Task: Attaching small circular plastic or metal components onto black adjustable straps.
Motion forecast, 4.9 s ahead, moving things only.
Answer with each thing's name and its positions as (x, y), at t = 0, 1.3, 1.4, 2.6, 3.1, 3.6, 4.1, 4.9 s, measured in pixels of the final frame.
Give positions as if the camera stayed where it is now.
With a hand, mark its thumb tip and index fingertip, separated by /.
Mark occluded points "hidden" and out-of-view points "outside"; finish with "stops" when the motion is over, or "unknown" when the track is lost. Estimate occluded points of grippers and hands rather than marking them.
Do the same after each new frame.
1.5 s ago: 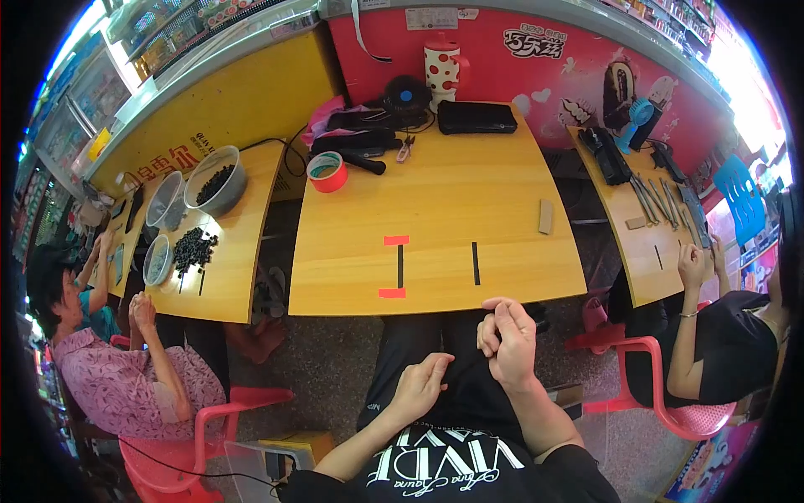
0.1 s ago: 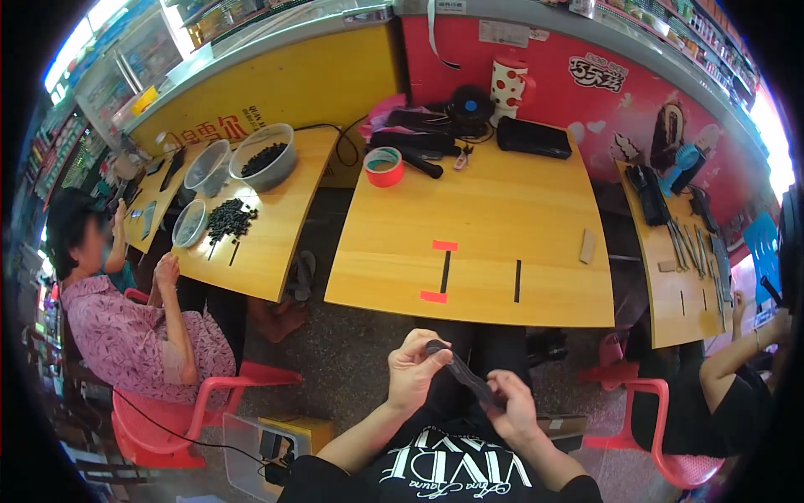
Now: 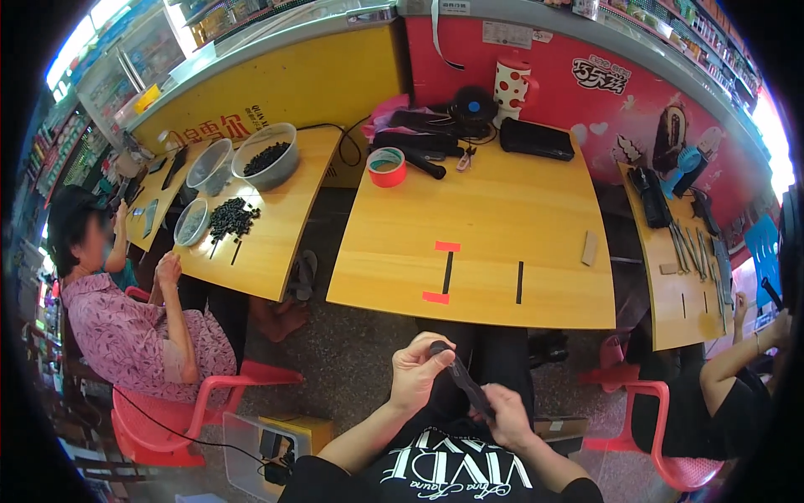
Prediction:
black strap bundle: (465, 380) (425, 366) (424, 365) (409, 364) (417, 354) (434, 369) (438, 377) (433, 382)
small pink seam ripper: (469, 153) (469, 153) (469, 153) (469, 153) (472, 147) (471, 316) (462, 350) (461, 355)
left hand: (451, 356)/(450, 346) (375, 325)/(380, 328) (375, 326)/(379, 329) (408, 348)/(429, 357) (410, 332)/(432, 336) (421, 342)/(450, 353) (428, 350)/(449, 363) (437, 358)/(450, 367)
right hand: (491, 388)/(476, 391) (481, 406)/(460, 391) (479, 407)/(459, 391) (479, 167)/(482, 166) (472, 161)/(477, 162) (483, 338)/(479, 331) (471, 363)/(470, 356) (471, 375)/(466, 360)

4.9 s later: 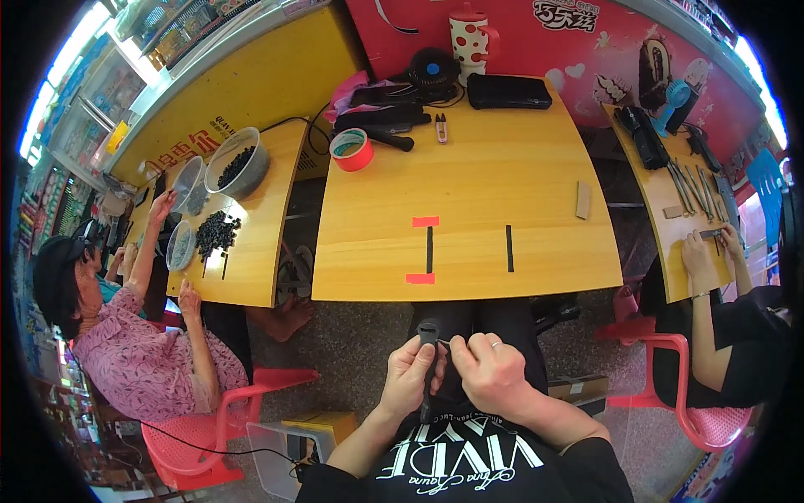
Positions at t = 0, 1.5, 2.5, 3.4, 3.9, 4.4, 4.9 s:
black strap bundle: (428, 371) (453, 351) (443, 364) (437, 394) (453, 384) (452, 385) (405, 366)
small pink seam ripper: (447, 345) (459, 353) hidden (455, 375) (460, 390) (457, 376) (454, 362)
left hand: (428, 345)/(444, 353) (453, 362)/(456, 370) (445, 353)/(463, 347) (445, 364)/(457, 357) (449, 372)/(459, 367) (458, 374)/(474, 369) (400, 326)/(411, 326)
right hand: (467, 359)/(458, 345) (456, 361)/(463, 359) (458, 360)/(469, 359) (460, 374)/(475, 374) (466, 385)/(478, 387) (469, 384)/(484, 378) (466, 448)/(481, 436)

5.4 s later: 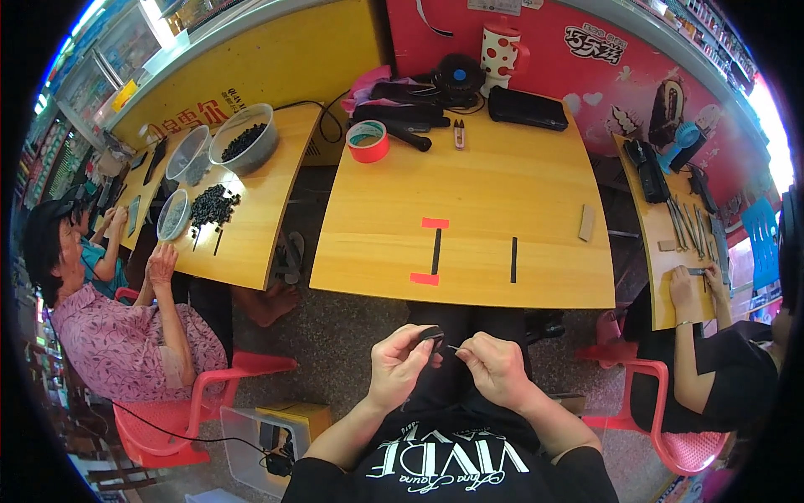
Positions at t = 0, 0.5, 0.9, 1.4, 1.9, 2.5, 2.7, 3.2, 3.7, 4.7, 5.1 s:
black strap bundle: (427, 340) (435, 346) (431, 366) (295, 328) (419, 358) (427, 293) (423, 290) (440, 234) (411, 185) (437, 168) (432, 164)
black strap with logo: hidden hidden hidden (399, 404) (477, 363) (482, 294) (492, 291) (535, 244) (574, 168) (530, 160) (530, 152)
small pink seam ripper: (456, 350) (447, 361) (439, 376) hidden hidden hidden hidden hidden hidden (562, 154) (566, 153)
left hand: (430, 342)/(439, 333) (442, 349)/(448, 335) (430, 334)/(442, 335) (251, 298)/(260, 293) (442, 387)/(452, 353) (449, 311)/(440, 310) (446, 308)/(436, 306) (460, 257)/(451, 250) (453, 172)/(453, 163) (481, 170)/(487, 161) (485, 154)/(487, 146)
right hand: (456, 358)/(466, 353) (466, 354)/(471, 348) (445, 377)/(462, 381) (455, 432)/(480, 429) (499, 372)/(517, 367) (503, 332)/(513, 289) (522, 286)/(530, 287) (588, 241)/(595, 246) (602, 172)/(609, 185) (557, 160)/(562, 168) (560, 155)/(572, 152)

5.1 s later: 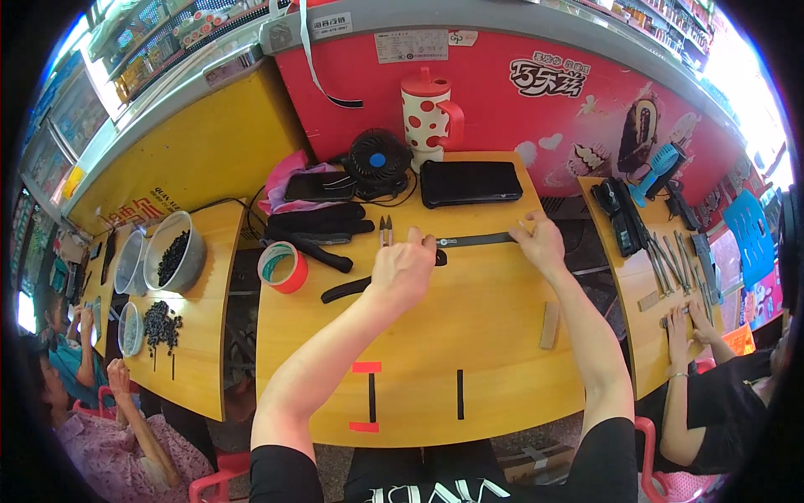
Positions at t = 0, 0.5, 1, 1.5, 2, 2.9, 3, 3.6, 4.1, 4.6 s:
black strap bundle: (359, 285) (379, 467) (377, 497) (378, 499) (379, 501) (381, 502) (382, 501) (390, 501) (386, 484) (388, 480)
small pink seam ripper: (523, 225) (424, 443) (392, 473) (395, 474) (396, 475) (392, 479) (392, 481) (397, 479) (406, 471) (405, 476)
left hand: (420, 262)/(422, 248) (355, 407)/(398, 416) (347, 443)/(394, 455) (349, 450)/(396, 460) (352, 455)/(396, 463) (352, 456)/(395, 467) (356, 456)/(396, 467) (365, 470)/(401, 473) (392, 475)/(401, 481) (392, 484)/(405, 480)
right hand: (515, 231)/(531, 221) (432, 448)/(429, 446) (408, 480)/(407, 480) (411, 484)/(410, 481) (412, 483)/(411, 483) (412, 488)/(412, 487) (413, 487)/(416, 490) (406, 486)/(408, 485) (418, 474)/(423, 480) (411, 478)/(415, 482)

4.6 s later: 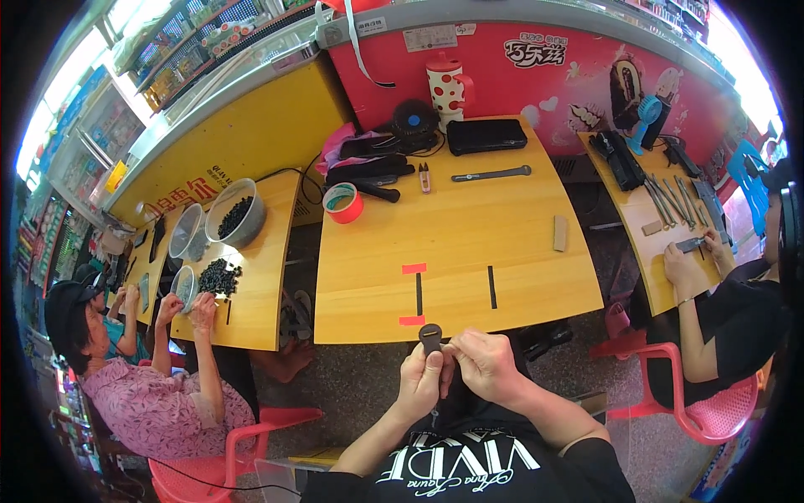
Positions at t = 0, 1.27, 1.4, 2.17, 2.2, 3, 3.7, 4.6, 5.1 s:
black strap bundle: (433, 355) (447, 352) (445, 351) (444, 353) (444, 351) (446, 353) (439, 392) (423, 396) (268, 369)
small pink seam ripper: (448, 347) hidden hidden (451, 364) (449, 361) (447, 366) (450, 391) hidden hidden
left hand: (437, 353)/(448, 361) (450, 361)/(459, 356) (450, 359)/(458, 360) (440, 356)/(442, 336) (441, 355)/(443, 335) (441, 361)/(445, 337) (433, 368)/(438, 375) (401, 345)/(418, 355) (215, 339)/(224, 344)
right hand: (454, 350)/(458, 352) (462, 357)/(473, 353) (461, 357)/(470, 353) (461, 359)/(476, 364) (462, 357)/(476, 363) (461, 366)/(477, 370) (456, 392)/(477, 390) (455, 394)/(458, 383) (521, 409)/(536, 402)

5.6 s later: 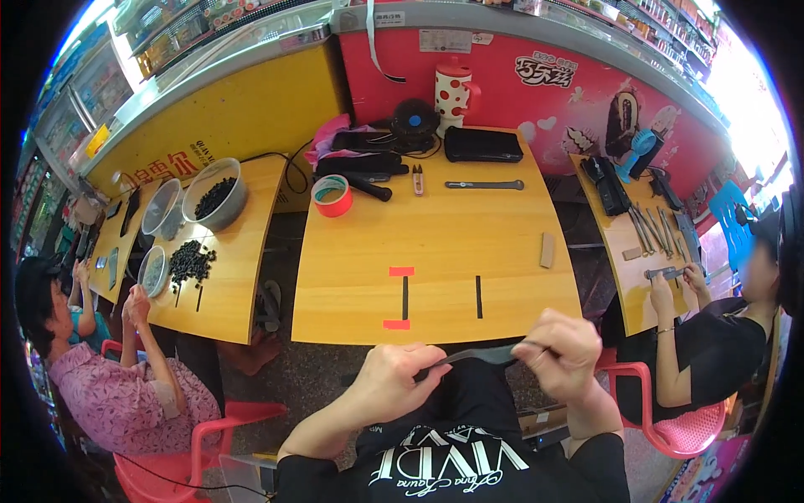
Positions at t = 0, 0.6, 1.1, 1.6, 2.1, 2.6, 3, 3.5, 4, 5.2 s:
black strap bundle: (421, 373) (399, 277) (412, 246) (413, 245) (415, 243) (415, 246) (409, 245) (392, 290) (416, 346) hidden
black strap with logo: (480, 356) (500, 231) (491, 210) (492, 208) (490, 207) (491, 207) (485, 204) (494, 197) stops
small pink seam ripper: hidden (557, 211) (535, 197) (535, 194) (531, 194) (531, 193) (536, 188) hidden hidden (438, 355)
left hand: (443, 373)/(441, 362) (459, 223)/(454, 232) (459, 205)/(455, 208) (458, 206)/(453, 204) (458, 202)/(453, 203) (458, 203)/(452, 204) (445, 199)/(439, 200) (382, 175)/(415, 187) (395, 314)/(418, 306) unknown
right hand: (510, 351)/(526, 355) (546, 218)/(553, 231) (524, 202)/(533, 212) (528, 201)/(532, 210) (524, 203)/(536, 209) (524, 204)/(537, 206) (523, 199)/(534, 201) (544, 200)/(544, 205) (419, 387)/(428, 365) (455, 371)/(450, 366)

